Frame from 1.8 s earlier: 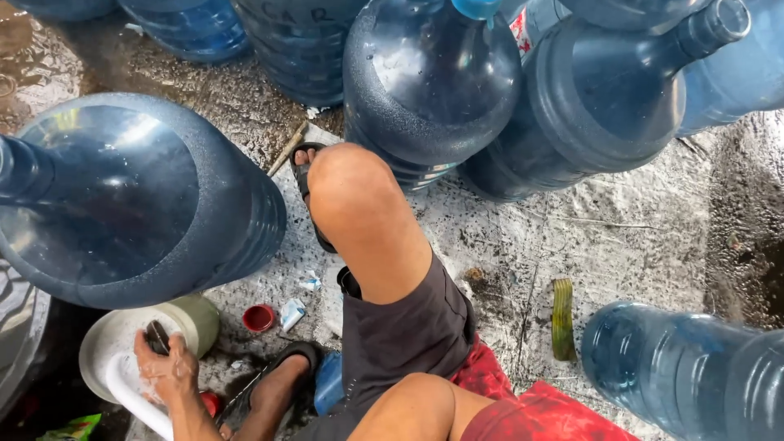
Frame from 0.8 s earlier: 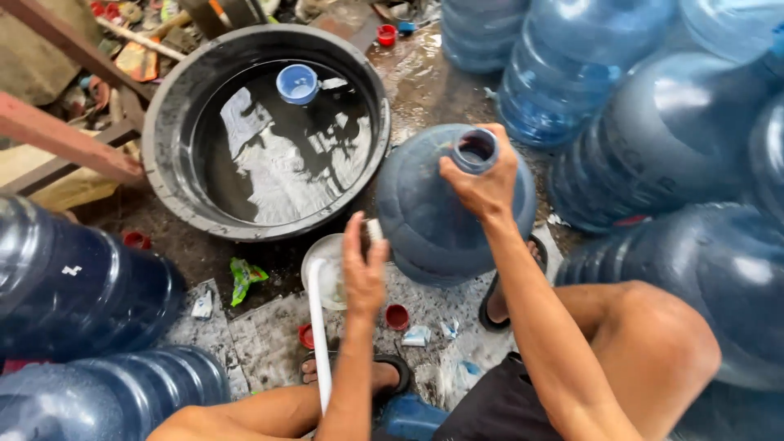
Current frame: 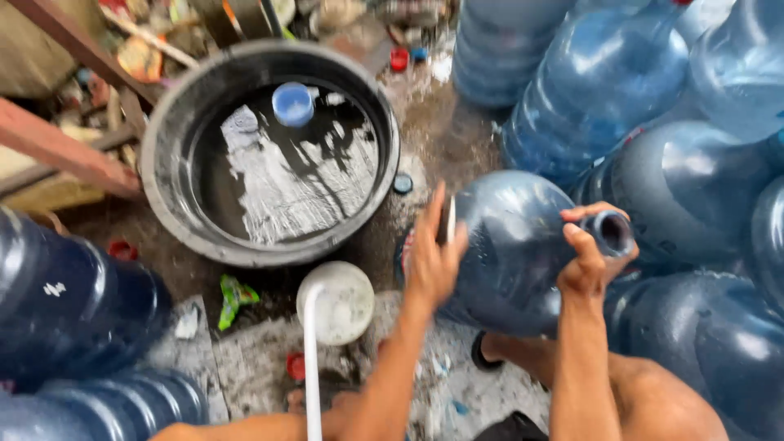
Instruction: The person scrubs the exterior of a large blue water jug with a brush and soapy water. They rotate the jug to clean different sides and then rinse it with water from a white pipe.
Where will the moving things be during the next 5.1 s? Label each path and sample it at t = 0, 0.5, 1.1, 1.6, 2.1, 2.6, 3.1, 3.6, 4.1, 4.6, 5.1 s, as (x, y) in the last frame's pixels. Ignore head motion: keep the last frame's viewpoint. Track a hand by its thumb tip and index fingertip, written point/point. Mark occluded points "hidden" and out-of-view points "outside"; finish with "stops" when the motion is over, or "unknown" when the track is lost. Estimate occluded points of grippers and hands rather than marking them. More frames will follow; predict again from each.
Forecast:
large blue water jug with red label: (505, 254) (506, 245) (500, 268) (491, 256) (485, 255) (494, 261) (500, 269) (479, 278) (487, 290) (500, 291) (496, 292)
small dark scrub brush: (447, 220) (462, 291) (445, 200) (449, 260) (454, 327) (438, 298) (426, 254) (404, 270) (427, 310) (465, 251) (482, 217)
left hand: (466, 233)/(442, 193) (473, 290)/(445, 253) (461, 214)/(446, 176) (475, 266)/(481, 226) (468, 317)/(447, 282) (458, 300)/(421, 265) (449, 269)/(419, 233) (421, 288)/(395, 248) (435, 310)/(421, 272) (479, 269)/(467, 223) (497, 236)/(494, 192)
right hand: (566, 233)/(585, 218) (584, 240)/(598, 219) (557, 254)/(571, 228) (521, 236)/(536, 215) (546, 249)/(556, 226) (555, 256)/(571, 235) (561, 266)/(579, 245) (546, 291)/(556, 252) (582, 280)/(600, 278) (604, 299)/(617, 284) (592, 286)/(613, 271)

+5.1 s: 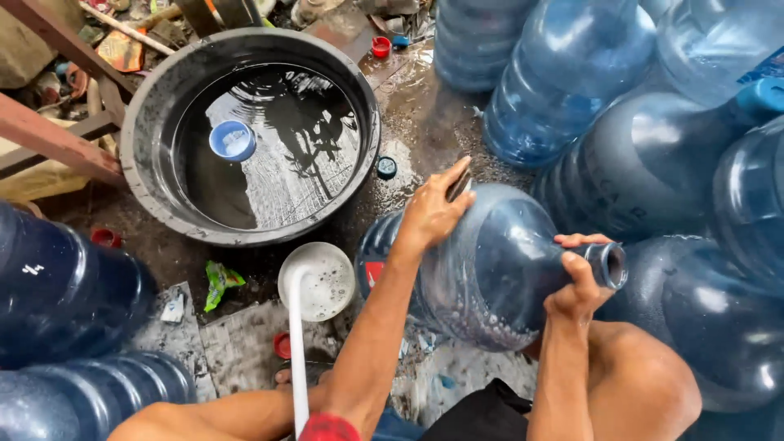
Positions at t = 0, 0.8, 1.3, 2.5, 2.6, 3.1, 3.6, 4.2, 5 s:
large blue water jug with red label: (478, 266) (480, 265) (473, 234) (462, 262) (470, 251) (460, 238) (462, 265) (452, 258) (450, 237)
small dark scrub brush: (459, 186) (488, 175) (421, 198) (438, 181) (438, 195) (433, 273) (409, 263) (331, 266) (405, 256)
left hand: (473, 204)/(470, 162) (503, 198)/(496, 154) (441, 223)/(416, 178) (447, 202)/(443, 157) (458, 229)/(459, 185) (450, 275)/(429, 232) (429, 268)/(401, 221) (347, 275)/(331, 253) (416, 259)/(394, 221)
right hand: (566, 251)/(586, 236) (550, 230)/(568, 226) (544, 199)/(557, 201) (524, 222)/(542, 211) (516, 210)/(533, 203) (532, 190)/(547, 187) (545, 245)/(558, 218) (542, 232)/(565, 228) (543, 219)/(552, 210)

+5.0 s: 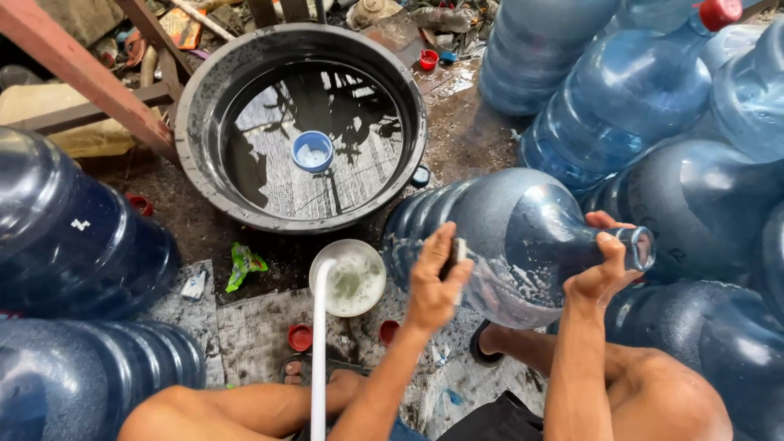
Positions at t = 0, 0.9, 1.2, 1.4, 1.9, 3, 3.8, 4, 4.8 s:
large blue water jug with red label: (500, 245) (520, 252) (512, 259) (515, 235) (514, 240) (509, 252) (517, 250) (510, 234) (498, 249)
small dark scrub brush: (456, 257) (517, 179) (521, 183) (516, 207) (499, 294) (485, 176) (506, 196) (491, 198) (446, 203)
left hand: (467, 261)/(448, 221) (533, 206)/(530, 156) (527, 197)/(533, 158) (538, 265)/(557, 227) (518, 281)/(504, 242) (498, 200)/(484, 157) (515, 217)/(517, 173) (547, 264)/(557, 225) (459, 223)/(440, 180)
right hand: (602, 239)/(609, 231) (613, 259)/(623, 246) (603, 269)/(614, 250) (612, 249)/(618, 237) (615, 240)/(622, 228) (612, 258)/(620, 238) (591, 251)/(602, 231) (593, 239)/(602, 227) (558, 235)/(577, 223)

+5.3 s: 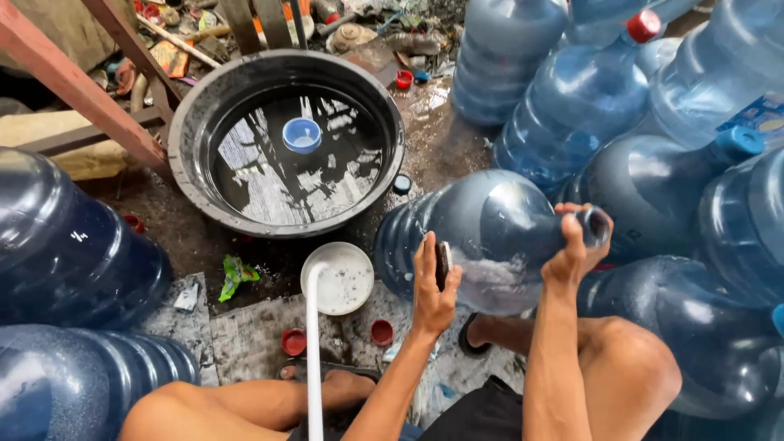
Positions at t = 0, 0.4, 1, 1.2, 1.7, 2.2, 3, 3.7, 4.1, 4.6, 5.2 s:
large blue water jug with red label: (480, 243) (479, 243) (482, 245) (482, 225) (475, 231) (474, 232) (477, 242) (480, 255) (472, 243) (475, 245) (485, 255)
small dark scrub brush: (442, 263) (435, 236) (453, 176) (475, 262) hidden hidden (440, 256) (440, 212) (434, 280) (442, 186) (460, 196)
left hand: (457, 272)/(430, 237) (447, 241)/(424, 209) (462, 189)/(450, 159) (488, 260)/(485, 231) (479, 247)/(487, 217) (462, 213)/(460, 176) (453, 256)/(431, 220) (452, 223)/(442, 188) (447, 285)/(425, 252) (447, 195)/(441, 167) (466, 206)/(459, 175)
right hand: (567, 215)/(585, 212) (549, 213)/(566, 206) (555, 223)/(571, 214) (557, 210)/(573, 205) (528, 212)/(543, 207) (502, 207)/(522, 200) (555, 228)/(569, 219) (557, 239)/(594, 234) (541, 230)/(563, 221) (553, 225)/(565, 214) (573, 234)/(584, 223)

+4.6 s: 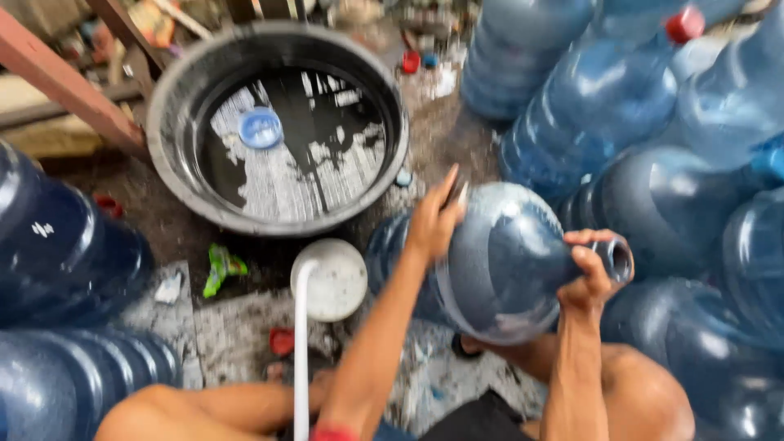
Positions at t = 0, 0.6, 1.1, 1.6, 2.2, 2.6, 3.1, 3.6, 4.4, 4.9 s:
large blue water jug with red label: (488, 262) (498, 272) (500, 269) (492, 256) (499, 253) (497, 245) (490, 232) (483, 228) (470, 245) (483, 262)
small dark scrub brush: (456, 194) (477, 208) (500, 193) (493, 229) (482, 280) (483, 249) (470, 263) (504, 276) (450, 255) (443, 256)
left hand: (461, 205)/(455, 171) (482, 221)/(476, 183) (504, 215)/(508, 177) (518, 247)/(531, 209) (497, 283)/(506, 241) (495, 252)/(495, 211) (488, 264)/(472, 225) (514, 279)/(521, 246) (460, 282)/(465, 251) (348, 282)/(340, 277)
right hand: (577, 249)/(592, 237) (598, 260)/(611, 248) (596, 254)/(614, 244) (582, 241)/(600, 232) (579, 252)/(591, 240) (586, 226)/(596, 222) (580, 200)/(595, 199) (568, 204)/(587, 201) (520, 210)/(545, 204) (530, 249)/(559, 245)

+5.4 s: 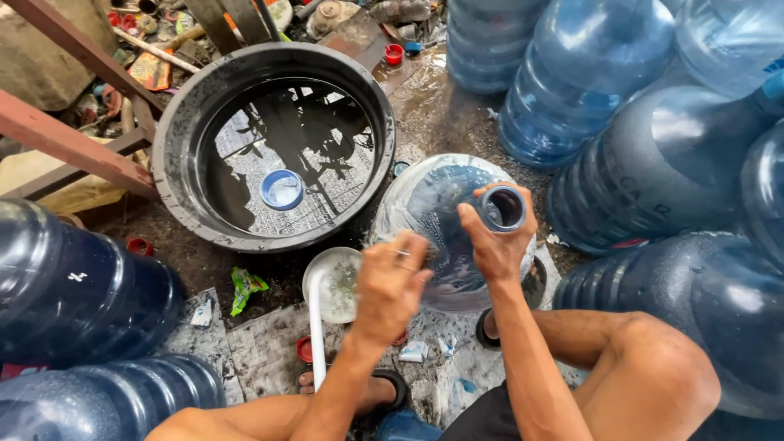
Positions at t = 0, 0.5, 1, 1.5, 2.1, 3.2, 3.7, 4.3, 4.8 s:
large blue water jug with red label: (453, 230) (451, 227) (445, 259) (463, 249) (487, 245) (464, 254) (463, 250) (438, 240) (428, 276)
small dark scrub brush: (416, 254) (442, 252) (490, 185) (441, 197) (442, 267) (419, 193) (434, 217) (460, 305) (387, 262)
left hand: (424, 267)/(418, 237) (426, 252)/(444, 229) (484, 199)/(496, 182) (449, 220)/(456, 195) (444, 271)/(431, 248) (433, 206)/(424, 185) (442, 238)/(448, 211) (442, 308)/(465, 291) (397, 276)/(389, 256)
right hand: (462, 204)/(489, 193) (471, 209)/(497, 194) (470, 232)/(495, 219) (516, 224)/(539, 213) (596, 231)/(601, 213) (538, 229)/(561, 215) (527, 223)/(546, 207) (465, 204)/(488, 190) (426, 272)/(436, 253)

